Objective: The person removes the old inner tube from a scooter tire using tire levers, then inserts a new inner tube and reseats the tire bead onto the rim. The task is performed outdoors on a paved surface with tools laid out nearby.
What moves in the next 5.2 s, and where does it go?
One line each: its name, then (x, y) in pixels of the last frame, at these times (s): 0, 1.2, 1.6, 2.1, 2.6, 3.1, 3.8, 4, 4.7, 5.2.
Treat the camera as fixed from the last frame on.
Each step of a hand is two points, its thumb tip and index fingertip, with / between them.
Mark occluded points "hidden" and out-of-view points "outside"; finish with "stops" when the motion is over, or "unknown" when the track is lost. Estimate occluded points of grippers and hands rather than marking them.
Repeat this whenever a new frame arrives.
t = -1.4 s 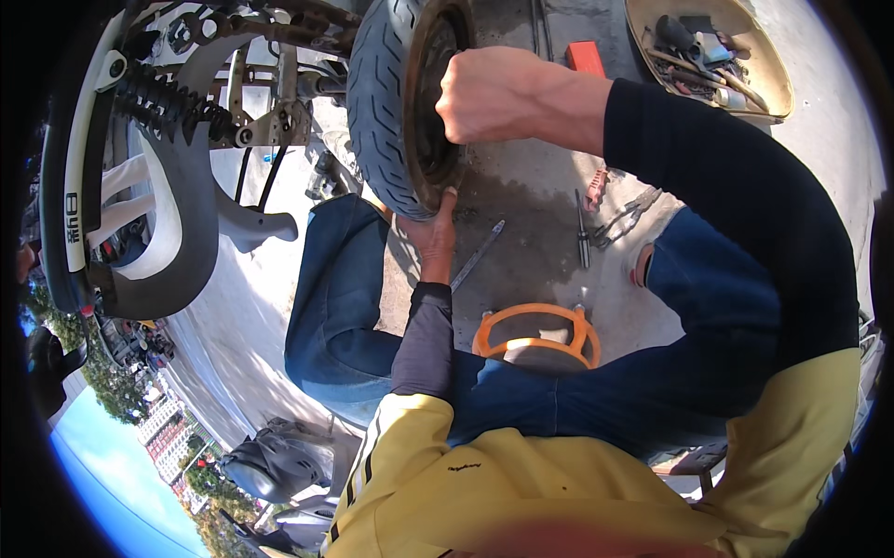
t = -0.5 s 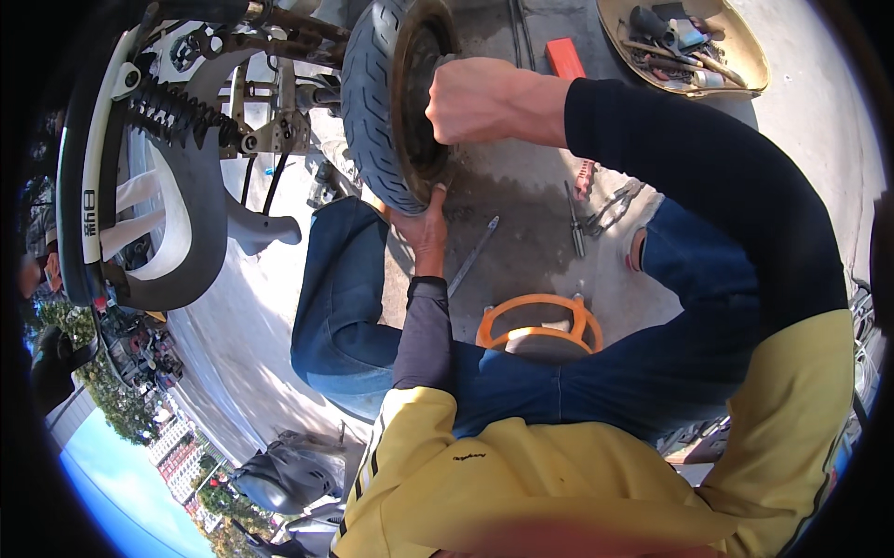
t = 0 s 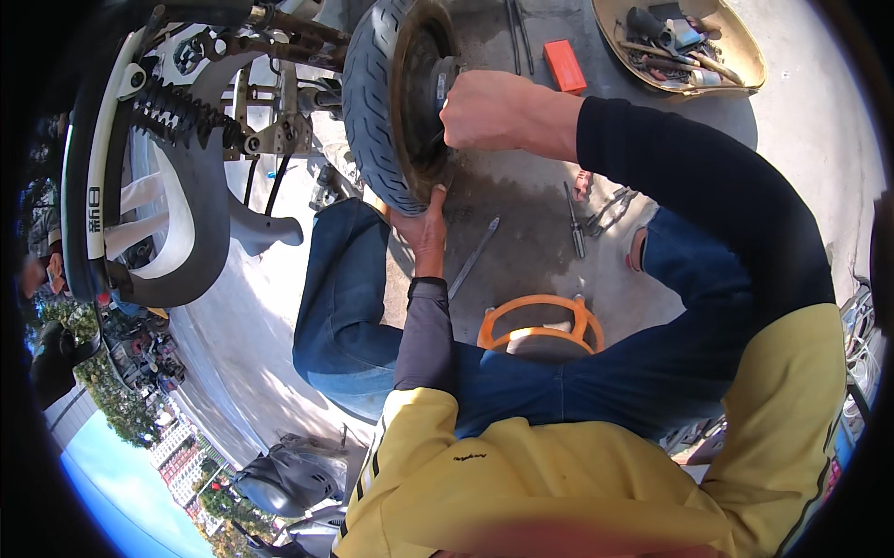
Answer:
metal tire lever: (437, 138) hidden (431, 126) (448, 130) (463, 134) (477, 137) hidden hidden hidden (493, 163)
scooter wheel with black tire: (402, 100) (401, 99) (399, 99) (400, 101) (400, 100) (400, 103) (393, 118) (392, 117) (397, 120) (402, 119)
left hand: (441, 183)/(411, 174) (437, 186)/(407, 173) (436, 185)/(404, 170) (436, 187)/(409, 172) (438, 184)/(410, 169) (441, 189)/(408, 176) (442, 200)/(391, 188) (443, 200)/(393, 185) (443, 196)/(399, 183) (449, 187)/(370, 186)
right hand: (480, 123)/(483, 124) (460, 116)/(461, 116) (461, 91)/(466, 92) (460, 104)/(462, 104) (459, 101)/(461, 103) (521, 140)/(516, 130) (469, 96)/(467, 104) (469, 92)/(470, 99) (469, 97)/(469, 102) (520, 175)/(540, 176)

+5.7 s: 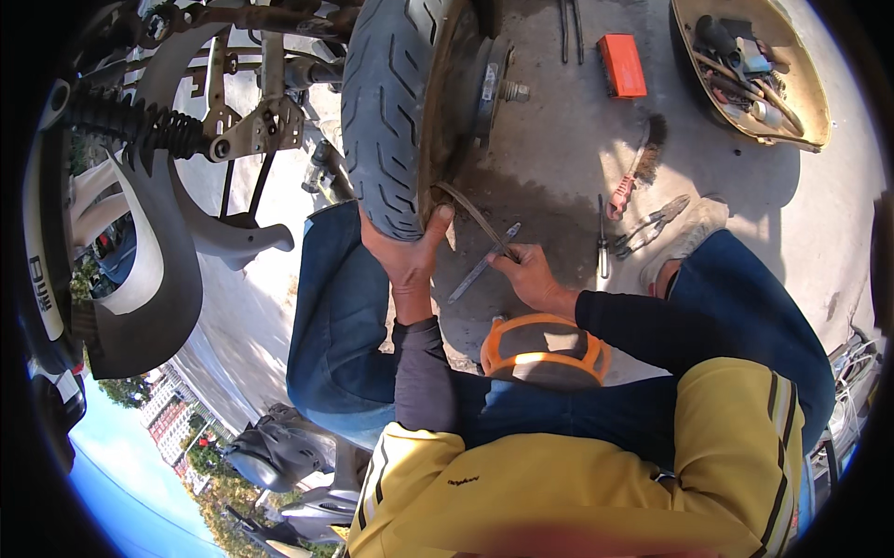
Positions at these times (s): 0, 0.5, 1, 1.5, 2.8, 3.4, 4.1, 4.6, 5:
metal tire lever: (489, 230) (473, 260) (634, 339) (753, 247) (629, 128) (667, 142) (641, 157) (614, 202) (596, 221)
scooter wheel with black tire: (416, 106) (408, 97) (425, 78) (426, 70) (393, 117) (413, 114) (424, 98) (430, 94) (443, 79)
left hand: (450, 211)/(382, 177) (435, 163)/(348, 154) (438, 130)/(356, 126) (442, 130)/(359, 116) (491, 182)/(385, 157) (505, 195)/(405, 178) (497, 175)/(401, 156) (499, 169)/(402, 147) (495, 147)/(404, 110)
right hand: (487, 257)/(493, 271) (464, 255)/(473, 275) (624, 343)/(611, 366) (686, 326)/(660, 293) (668, 170)/(642, 125) (661, 183)/(671, 115) (649, 198)/(639, 148) (617, 235)/(608, 176) (605, 246)/(597, 206)

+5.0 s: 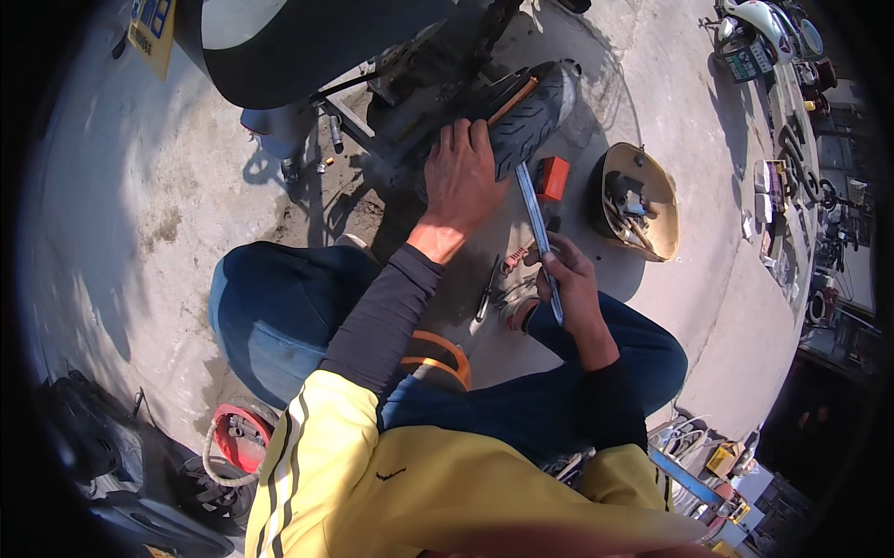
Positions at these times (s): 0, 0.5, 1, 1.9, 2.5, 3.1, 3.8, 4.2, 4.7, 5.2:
metal tire lever: (541, 240) (523, 195) (503, 176) (478, 158) (454, 171) (476, 205) (534, 205) (506, 187) (476, 185) (484, 177)
scooter wheel with black tire: (514, 123) (512, 108) (505, 115) (478, 107) (483, 107) (498, 113) (507, 119) (508, 113) (514, 112) (491, 113)
left hand: (506, 174)/(481, 121) (483, 148)/(460, 92) (477, 154)/(452, 92) (456, 167)/(416, 91) (461, 173)/(434, 91) (472, 176)/(452, 108) (480, 186)/(461, 130) (487, 172)/(464, 124) (468, 171)/(497, 148) (459, 173)/(454, 169)
right hand: (547, 253)/(540, 233) (537, 225)/(526, 206) (517, 198)/(516, 192) (497, 174)/(503, 173) (468, 186)/(473, 189) (489, 216)/(475, 223) (539, 206)/(520, 218) (514, 200)/(496, 218) (492, 195)/(496, 201) (495, 184)/(501, 188)

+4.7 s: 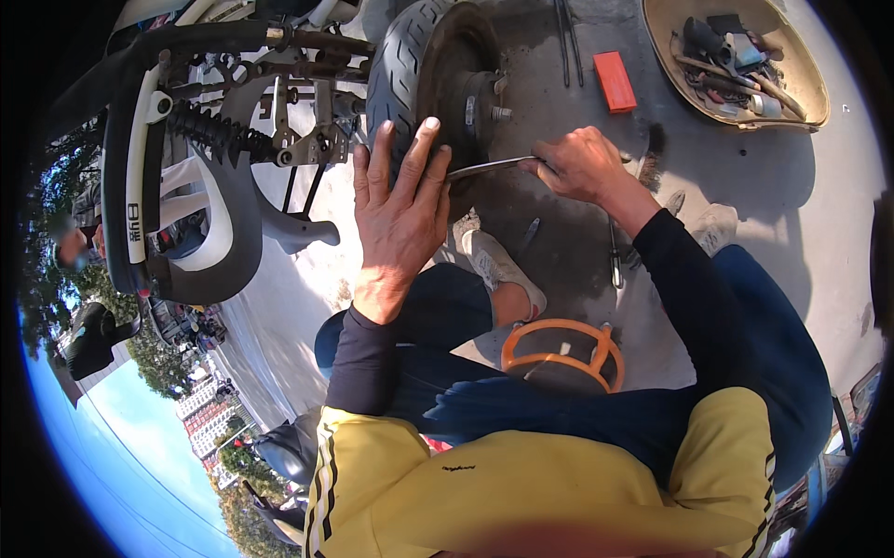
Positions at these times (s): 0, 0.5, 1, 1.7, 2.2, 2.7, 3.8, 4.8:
metal tire lever: (506, 163) (505, 151) (512, 186) (581, 133) (569, 155) (519, 200) (504, 148) (541, 151)
scooter wheel with black tire: (430, 95) (440, 98) (437, 103) (455, 117) (436, 121) (429, 110) (435, 106) (447, 116)
left hand: (437, 184)/(433, 150) (441, 185)/(433, 184) (457, 193)/(458, 183) (495, 203)/(450, 179) (488, 189)/(434, 166) (474, 176)/(412, 150) (445, 196)/(396, 170) (476, 208)/(418, 191)
right hand: (527, 164)/(547, 162) (524, 150)/(544, 145) (526, 190)/(538, 183) (577, 143)/(598, 139) (570, 164)/(593, 182) (515, 202)/(516, 225) (519, 149)/(541, 137) (549, 156)/(569, 152)

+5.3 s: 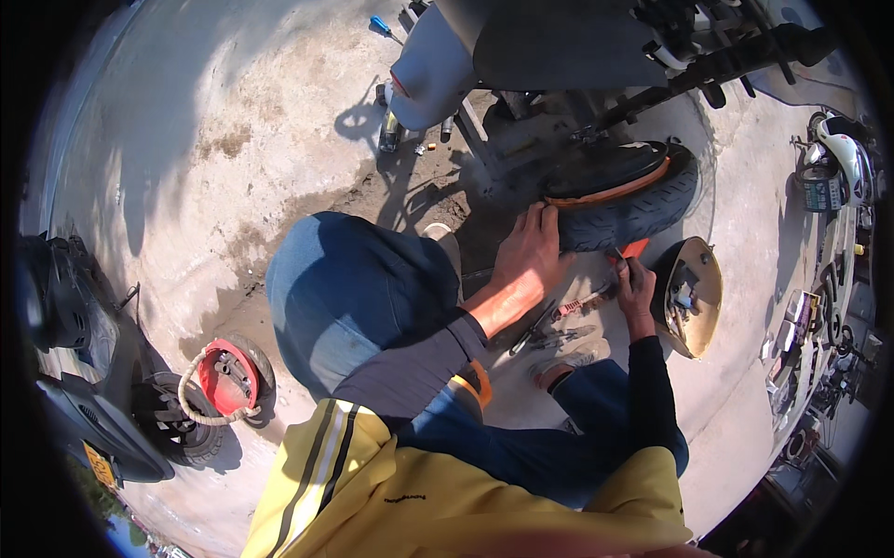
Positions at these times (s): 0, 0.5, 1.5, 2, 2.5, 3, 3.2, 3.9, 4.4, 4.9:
metal tire lever: (623, 259) (620, 247) (558, 223) (567, 238) (577, 300) (580, 288) (583, 280) (598, 272) (600, 263) (599, 262)
scooter wheel with black tire: (617, 195) (620, 194) (593, 159) (593, 172) (614, 182) (616, 188) (624, 188) (625, 187) (632, 190) (634, 189)
left hand: (566, 255)/(547, 207) (572, 253)/(556, 195) (547, 232)/(534, 172) (558, 240)/(546, 179) (558, 236)/(546, 170) (556, 230)/(554, 183) (567, 230)/(565, 186) (571, 232)/(572, 189) (580, 241)/(576, 194) (583, 241)/(578, 194)
right hand: (617, 258)/(621, 268) (609, 236)/(618, 243) (568, 232)/(572, 238) (572, 252)/(578, 259) (576, 308)/(561, 280) (586, 308)/(581, 286) (588, 304)/(584, 282) (602, 295)/(597, 274) (600, 281)/(602, 265) (599, 275)/(595, 264)

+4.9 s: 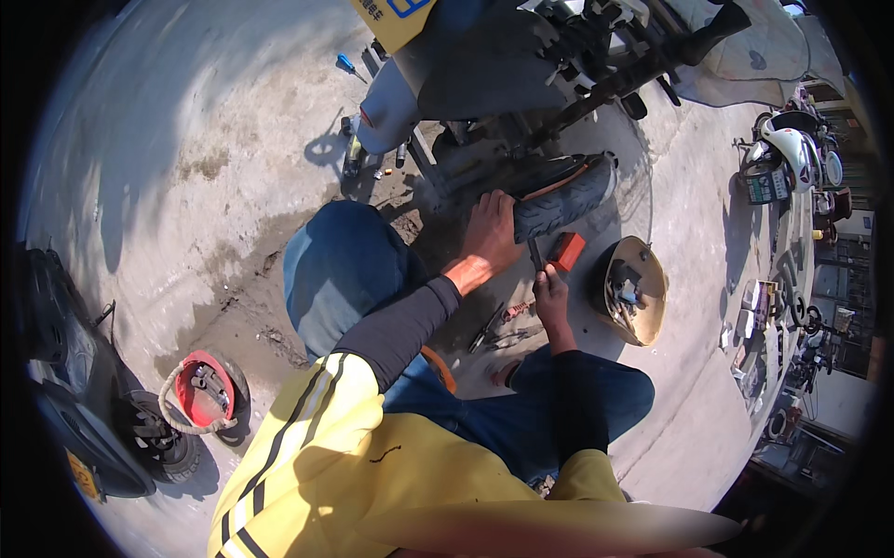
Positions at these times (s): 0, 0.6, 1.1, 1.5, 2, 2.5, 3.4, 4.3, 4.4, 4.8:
metal tire lever: (538, 261) (539, 258) (540, 273) (545, 270) (549, 246) (521, 199) (525, 211) (504, 214) stops
scooter wheel with black tire: (559, 193) (555, 190) (553, 189) (548, 186) (542, 178) (546, 180) (548, 178) (539, 185) stops
left hand: (519, 240)/(511, 201) (521, 231)/(512, 190) (519, 229)/(506, 183) (520, 221)/(504, 182) (510, 206)/(503, 177) (509, 193)/(495, 174) (511, 211)/(507, 197) (527, 212)/(522, 196) (526, 212)/(522, 196) (528, 204)/(524, 189)
right hand: (539, 272)/(535, 263) (539, 274)/(532, 268) (553, 286)/(528, 267) (553, 286)/(536, 267) (552, 250)/(552, 258) (502, 175)/(512, 177) (512, 186)/(502, 191) (482, 189)/(493, 183) (480, 190)/(493, 182) (477, 186)/(476, 193)

